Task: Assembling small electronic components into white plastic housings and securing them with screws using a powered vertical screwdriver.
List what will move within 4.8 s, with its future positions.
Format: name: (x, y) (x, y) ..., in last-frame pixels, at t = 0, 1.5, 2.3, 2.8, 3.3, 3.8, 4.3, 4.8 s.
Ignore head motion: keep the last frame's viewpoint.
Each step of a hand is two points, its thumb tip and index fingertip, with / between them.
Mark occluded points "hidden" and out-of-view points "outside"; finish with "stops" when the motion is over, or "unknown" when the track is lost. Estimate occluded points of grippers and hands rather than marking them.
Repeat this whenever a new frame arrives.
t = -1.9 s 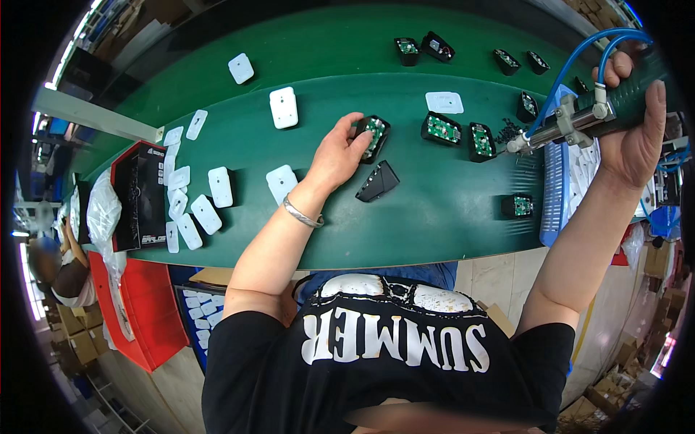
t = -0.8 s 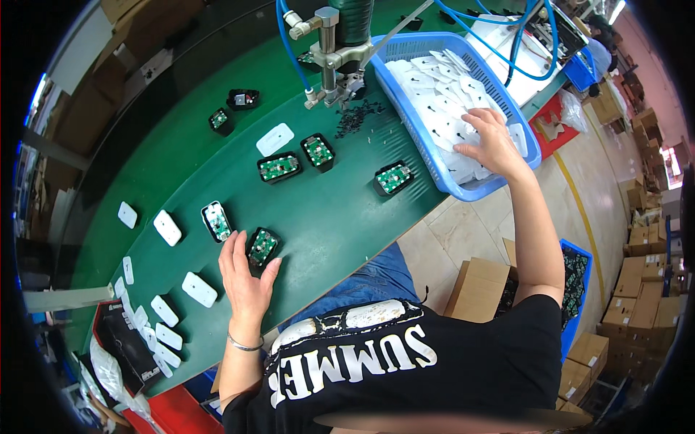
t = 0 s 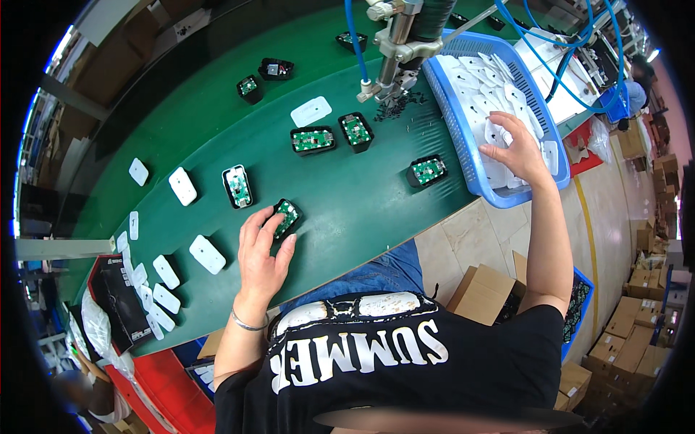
green powered screwdriver: (413, 38) (413, 38) (413, 38) (413, 38) (413, 38) (432, 47) (444, 89) (412, 114)
black housing with circuit board: (238, 186) (219, 196) (334, 220) (342, 224) hidden hidden hidden hidden
white plastic cover: hidden (342, 222) (354, 229) (337, 232) (316, 237) (310, 252) (325, 245) (358, 222)
left hand: (296, 240)/(284, 218) (226, 187)/(223, 180) (344, 227)/(332, 198) (353, 240)/(334, 194) (320, 246)/(316, 201) (310, 256)/(314, 221) (323, 248)/(327, 218) (357, 224)/(361, 198)
right hand: (488, 151)/(496, 120) (378, 176)/(319, 188) (394, 191)/(334, 182) (406, 222)/(352, 181) (496, 96)/(474, 55) outside outside outside

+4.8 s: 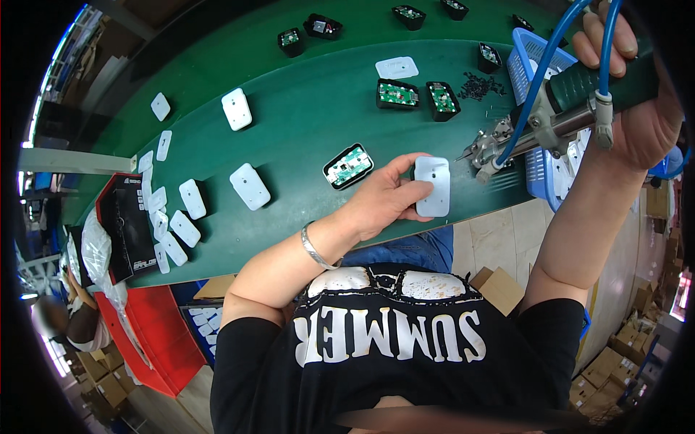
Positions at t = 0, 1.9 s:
green powered screwdriver: (576, 100) (574, 79)
white plastic cover: (432, 186) (185, 151)
left hand: (433, 187)/(439, 164) (206, 132)/(198, 122)

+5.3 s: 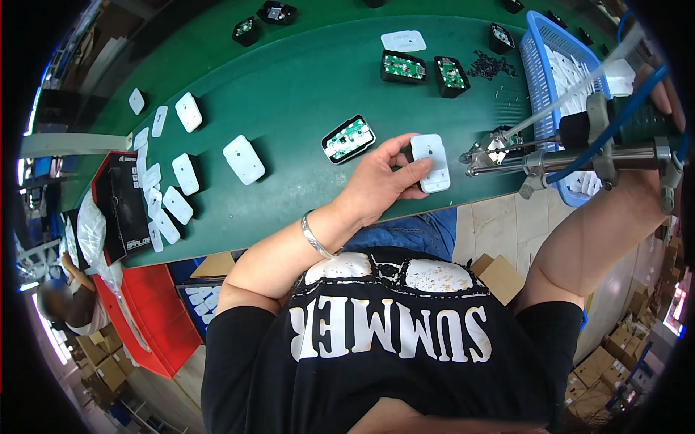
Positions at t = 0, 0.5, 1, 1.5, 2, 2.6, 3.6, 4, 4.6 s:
green powered screwdriver: hidden hidden (633, 95) hidden (631, 96) (616, 71) (619, 50) (608, 59) (619, 58)
housing with white cover: (430, 163) (453, 159) (433, 173) (427, 168) (433, 161) (430, 163) (428, 150) stops
black housing with circuit board: (245, 31) (245, 31) (245, 31) (245, 31) (245, 31) (245, 31) (218, 44) (204, 48) (325, 25)
left hand: (434, 161)/(432, 138) (453, 156)/(452, 134) (431, 179)/(428, 148) (428, 176)/(430, 146) (430, 165)/(428, 139) (435, 165)/(433, 139) (235, 43)/(205, 38) (220, 49)/(199, 41) (321, 38)/(336, 13)

